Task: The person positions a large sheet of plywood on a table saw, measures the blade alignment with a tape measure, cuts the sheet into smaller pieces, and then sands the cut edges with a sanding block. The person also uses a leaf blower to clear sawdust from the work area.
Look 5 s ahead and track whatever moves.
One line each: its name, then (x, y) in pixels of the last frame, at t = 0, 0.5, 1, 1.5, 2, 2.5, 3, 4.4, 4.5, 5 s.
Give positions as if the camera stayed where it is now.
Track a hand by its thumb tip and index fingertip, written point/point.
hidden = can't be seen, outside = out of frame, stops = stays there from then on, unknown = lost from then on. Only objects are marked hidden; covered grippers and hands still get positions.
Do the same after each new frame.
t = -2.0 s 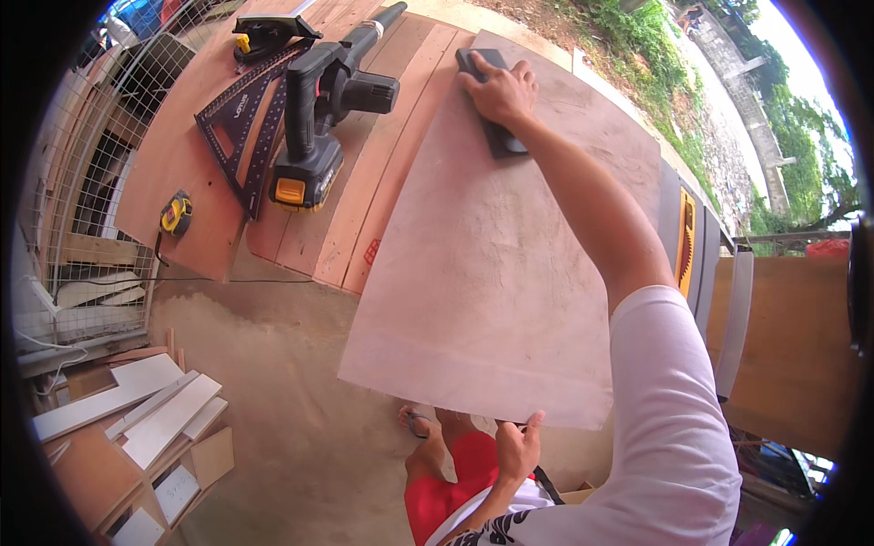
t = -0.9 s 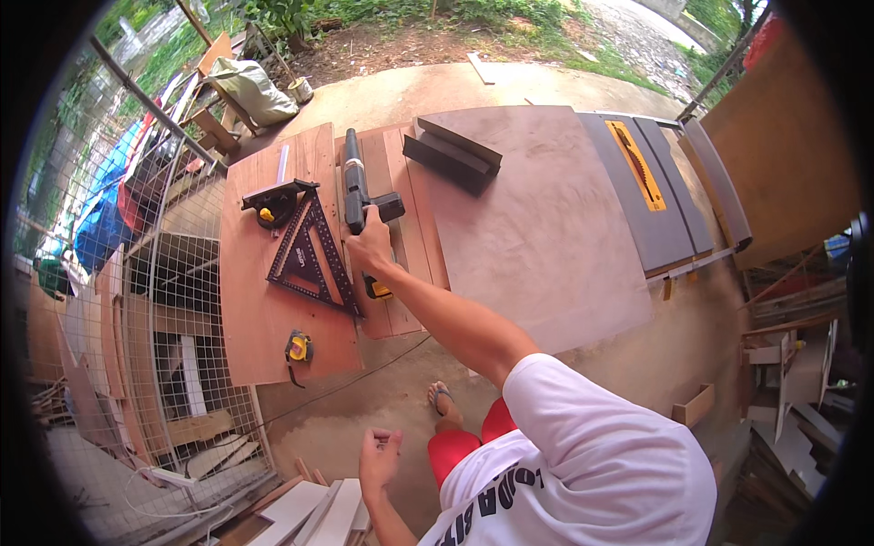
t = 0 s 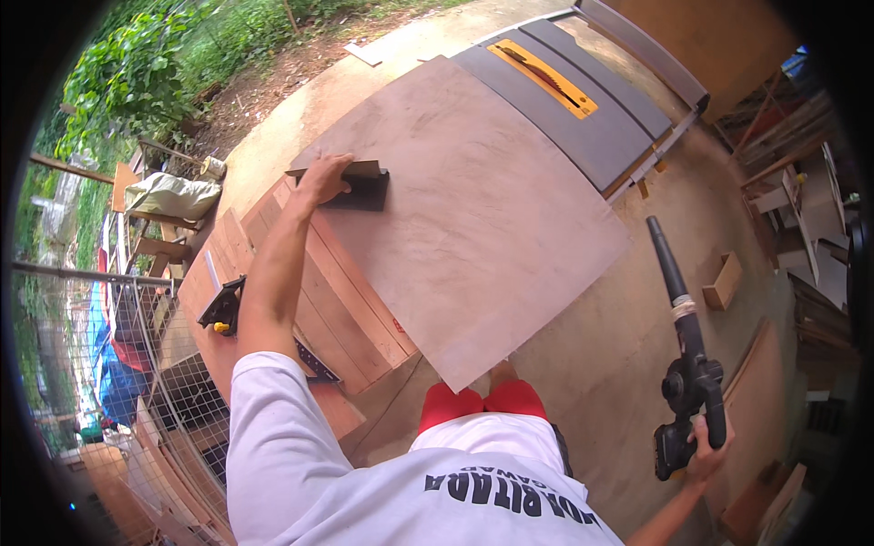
black sanding block: (344, 187) (351, 189) (369, 216) (560, 237) (584, 265) (580, 234) (589, 221) (618, 251) (590, 257) (558, 277)
black cordless leaf blower: (690, 371) (612, 431) (592, 412) (666, 404) (683, 399) (701, 370) (721, 339) (743, 293) (747, 291) (751, 268)
left hand: (350, 187)/(358, 161) (360, 207)/(364, 169) (400, 216)/(393, 183) (558, 234)/(559, 207) (562, 252)/(553, 224) (570, 239)/(570, 213) (568, 226)/(565, 198) (592, 258)/(575, 237) (565, 258)/(543, 240) (546, 262)/(522, 250)
right hand: (702, 420)/(703, 413) (615, 478)/(616, 481) (602, 451)/(602, 454) (676, 448)/(675, 453) (704, 443)/(712, 438) (723, 418)/(731, 412) (756, 374)/(762, 366) (788, 310)/(789, 299) (789, 308)/(791, 296) (790, 287)/(792, 275)

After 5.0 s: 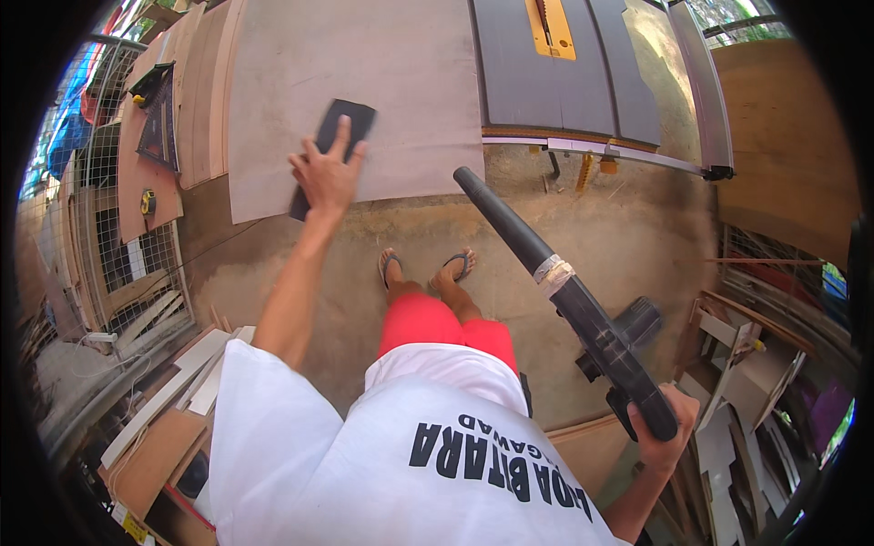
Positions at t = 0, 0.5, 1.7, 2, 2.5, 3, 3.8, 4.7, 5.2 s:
black sanding block: (333, 156) (395, 179) (429, 173) (441, 173) (440, 151) (449, 145) (463, 144) (487, 160) (462, 97)
black cordless leaf blower: (601, 339) (646, 330) (693, 99) (639, 58) (625, 51) stops
left hand: (378, 150)/(363, 125) (425, 180)/(417, 149) (447, 149)/(420, 133) (457, 157)/(423, 134) (462, 131)/(416, 116) (458, 114)/(415, 103) (409, 161)/(426, 167) (403, 164)/(413, 165) (408, 162)/(418, 163)
right hand: (627, 410)/(642, 401) (684, 394)/(706, 371) (704, 126)/(700, 119) (644, 56)/(646, 57) (646, 63)/(667, 64) (441, 185)/(454, 107) (451, 161)/(439, 127) (457, 161)/(451, 124) (449, 129)/(445, 96)

